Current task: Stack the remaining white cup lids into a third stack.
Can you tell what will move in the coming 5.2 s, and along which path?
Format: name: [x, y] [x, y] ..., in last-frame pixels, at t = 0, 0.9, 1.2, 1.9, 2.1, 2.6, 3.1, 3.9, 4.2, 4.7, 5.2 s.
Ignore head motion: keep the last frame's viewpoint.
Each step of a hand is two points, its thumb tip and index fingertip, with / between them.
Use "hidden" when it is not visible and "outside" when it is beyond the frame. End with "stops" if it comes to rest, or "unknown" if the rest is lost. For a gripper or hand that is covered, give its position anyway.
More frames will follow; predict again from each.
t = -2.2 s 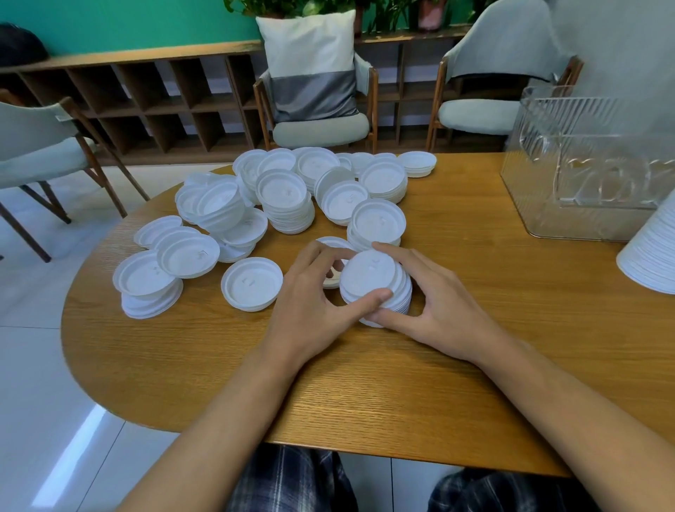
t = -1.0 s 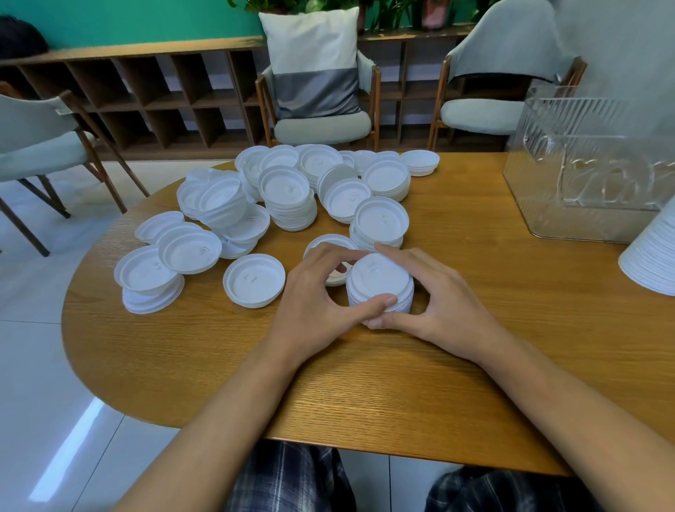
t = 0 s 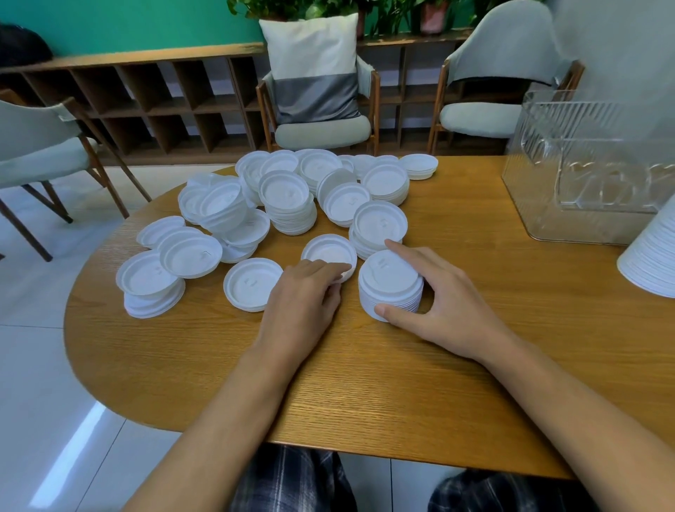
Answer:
stack of white cup lids: [390, 288] [397, 285] [389, 296] [382, 300] [382, 299] [379, 293] [380, 297] [388, 290] [390, 286] [395, 293] [384, 296]
white plastic cup lid: [329, 257] [355, 246] [372, 265] [372, 277] [372, 277] [378, 278] [378, 280] [387, 274] [390, 272] hidden hidden
white plastic cup lid: hidden [321, 261] [321, 261] [321, 261] [321, 261] [321, 261] [321, 261] [334, 249] [349, 238] [371, 255] [377, 274]
left hand: [331, 287]/[345, 267] [340, 262]/[332, 217] [366, 273]/[355, 248] [384, 294]/[356, 263] [375, 295]/[364, 247] [395, 300]/[362, 265] [370, 280]/[359, 269] [338, 276]/[334, 270] [345, 267]/[333, 237] [370, 285]/[349, 229] [373, 294]/[361, 239]
right hand: [380, 309]/[386, 241] [379, 302]/[394, 225] [375, 310]/[378, 241] [372, 320]/[374, 250] [372, 319]/[374, 253] [367, 327]/[373, 248] [369, 323]/[373, 249] [376, 307]/[382, 243] [377, 302]/[388, 235] [376, 303]/[391, 225] [373, 311]/[377, 245]

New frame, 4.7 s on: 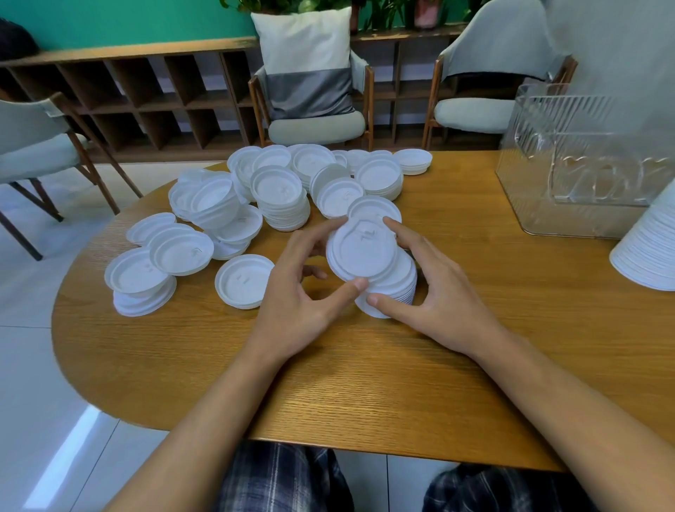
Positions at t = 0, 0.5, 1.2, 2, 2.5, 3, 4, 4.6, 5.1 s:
stack of white cup lids: [389, 288] [378, 292] [373, 290] [379, 284] [380, 283] [380, 283] [383, 291] [377, 286] [376, 285]
white plastic cup lid: [363, 249] [369, 269] [368, 273] [374, 270] [377, 268] [377, 268] hidden hidden hidden
white plastic cup lid: [245, 281] [245, 281] [245, 281] [236, 277] [308, 264] [329, 268] [368, 257] [373, 266] [374, 266]
left hand: [363, 280]/[341, 224] [367, 289]/[354, 234] [381, 293]/[362, 251] [300, 278]/[288, 249] [316, 274]/[313, 234] [338, 266]/[336, 245] [368, 275]/[342, 238] [377, 282]/[353, 234] [389, 288]/[369, 240]
right hand: [370, 299]/[384, 220] [366, 306]/[370, 240] [365, 316]/[368, 238] [371, 310]/[374, 239] [369, 309]/[375, 240] [369, 308]/[375, 239] [368, 304]/[377, 226] [367, 308]/[374, 228] [372, 309]/[380, 227]

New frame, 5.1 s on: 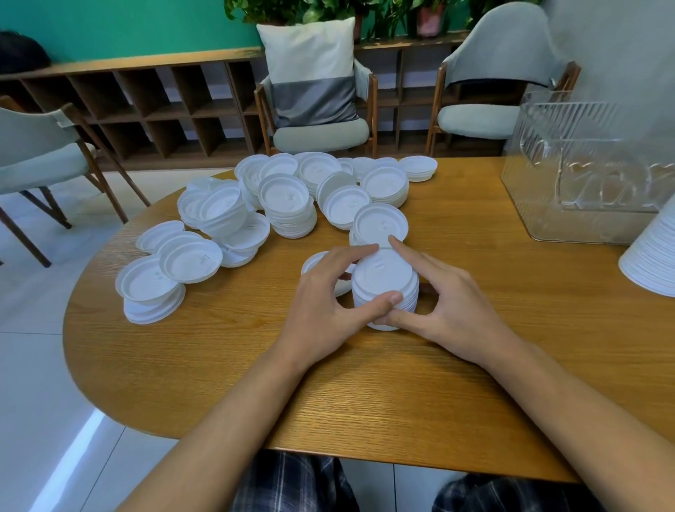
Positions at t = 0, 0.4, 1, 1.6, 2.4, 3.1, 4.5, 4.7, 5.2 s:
stack of white cup lids: [385, 292] [386, 291] [393, 287] [393, 288] [385, 292] [384, 291] [436, 247] [439, 246] [446, 244]
white plastic cup lid: [326, 273] [326, 273] [332, 275] [338, 249] [383, 270] [382, 271] [442, 215] [451, 213] [469, 204]
white plastic cup lid: [381, 225] [381, 225] [381, 225] [381, 225] [381, 225] [381, 225] [385, 220] [392, 210] [409, 189]
left hand: [397, 295]/[377, 248] [395, 297]/[376, 253] [352, 286]/[328, 243] [357, 268]/[319, 231] [396, 291]/[369, 241] [397, 292]/[375, 247] [383, 242]/[380, 224] [392, 227]/[382, 218] [407, 194]/[393, 154]
right hand: [382, 317]/[388, 234] [379, 317]/[390, 240] [384, 310]/[390, 241] [382, 308]/[390, 242] [376, 309]/[388, 232] [377, 314]/[384, 239] [420, 264]/[436, 217] [423, 263]/[443, 209] [427, 260]/[452, 195]

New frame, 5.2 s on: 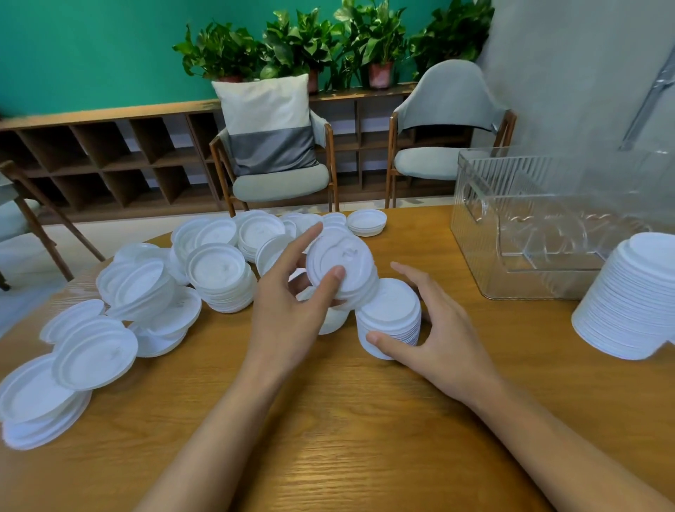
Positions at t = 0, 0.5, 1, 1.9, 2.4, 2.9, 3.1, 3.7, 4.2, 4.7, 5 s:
stack of white cup lids: [389, 320] [386, 318] [383, 326] [379, 328] [383, 324] [389, 317] [388, 318] [378, 334] [373, 340] [372, 338] [385, 323]
white plastic cup lid: [341, 265] [342, 279] [376, 299] [378, 305] [382, 305] [389, 299] [388, 300] hidden hidden hidden hidden
white plastic cup lid: [329, 316] [329, 316] [329, 316] [329, 316] [329, 316] [331, 288] [330, 276] [362, 286] [370, 310] [369, 315] [383, 305]
left hand: [340, 269]/[322, 227] [346, 284]/[327, 247] [395, 310]/[352, 294] [392, 321]/[370, 281] [365, 303]/[354, 274] [333, 310]/[342, 293] [333, 301]/[333, 268] [332, 292]/[341, 271] [379, 317]/[368, 283] [380, 332]/[364, 290] [335, 322]/[338, 297]
right hand: [370, 340]/[391, 265] [368, 339]/[387, 267] [366, 341]/[381, 274] [368, 346]/[382, 270] [368, 344]/[384, 271] [374, 341]/[391, 267] [373, 336]/[390, 269] [365, 350]/[385, 259] [362, 357]/[368, 282] [364, 364]/[371, 282] [372, 349]/[383, 276]

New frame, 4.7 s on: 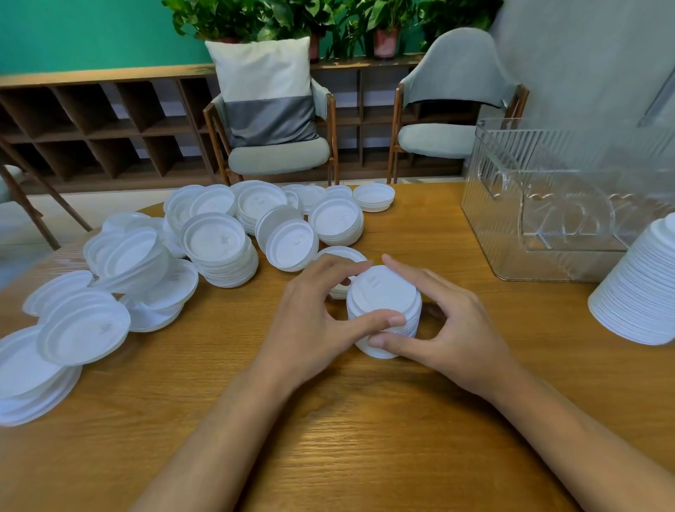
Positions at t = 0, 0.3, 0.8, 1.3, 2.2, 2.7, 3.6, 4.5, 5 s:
stack of white cup lids: [385, 317] [397, 302] [398, 301] [395, 306] [387, 324] [385, 321] [400, 303] [383, 325] [380, 326]
white plastic cup lid: [383, 292] [397, 283] [398, 282] [400, 286] hidden hidden hidden hidden hidden
white plastic cup lid: [341, 266] [339, 269] [337, 274] [356, 259] [375, 288] [382, 297] [402, 284] hidden hidden
white plastic cup lid: hidden hidden hidden [335, 294] [335, 294] [335, 294] [338, 266] [372, 287] [378, 296]
left hand: [395, 310]/[376, 266] [342, 299]/[346, 274] [347, 293]/[337, 279] [329, 250]/[317, 217] [372, 308]/[360, 238] [373, 324]/[369, 248] [337, 290]/[345, 272] [345, 262]/[347, 257] [402, 320]/[373, 270]
right hand: [376, 344]/[384, 258] [384, 329]/[396, 252] [384, 328]/[398, 252] [382, 327]/[399, 239] [376, 344]/[388, 249] [380, 351]/[384, 262] [388, 327]/[398, 253] [372, 343]/[385, 248] [371, 345]/[378, 261]

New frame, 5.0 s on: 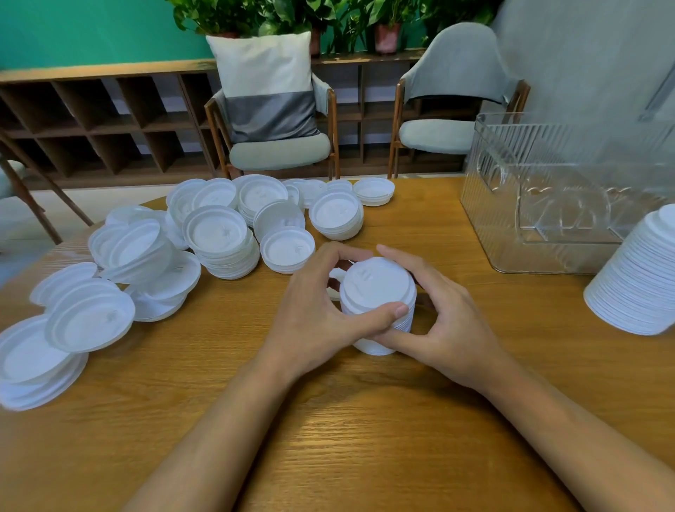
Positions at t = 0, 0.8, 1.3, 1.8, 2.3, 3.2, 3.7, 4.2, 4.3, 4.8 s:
stack of white cup lids: [379, 315] [401, 289] [401, 288] [395, 293] [378, 316] [381, 312] [380, 312] [387, 300] stops
white plastic cup lid: [377, 285] [401, 266] [401, 266] [396, 270] hidden hidden hidden hidden hidden hidden
white plastic cup lid: [335, 283] [340, 274] [349, 259] [337, 244] [372, 281] [379, 283] [378, 283] [386, 275] stops
white plastic cup lid: [287, 248] [287, 248] [287, 248] [287, 248] [287, 248] [287, 248] [287, 248] [289, 247] [291, 250] [312, 254]
left hand: [400, 308]/[372, 261] [345, 301]/[347, 289] [348, 280]/[343, 274] [299, 232]/[305, 208] [350, 248]/[365, 264] [378, 302]/[356, 226] [379, 302]/[368, 241] [294, 272]/[305, 252] [290, 271]/[303, 252] [323, 274]/[317, 261]
right hand: [370, 333]/[377, 252] [386, 311]/[403, 241] [387, 310]/[404, 242] [386, 309]/[399, 245] [370, 328]/[375, 256] [376, 329]/[380, 253] [375, 337]/[378, 261] [381, 326]/[388, 254] stops

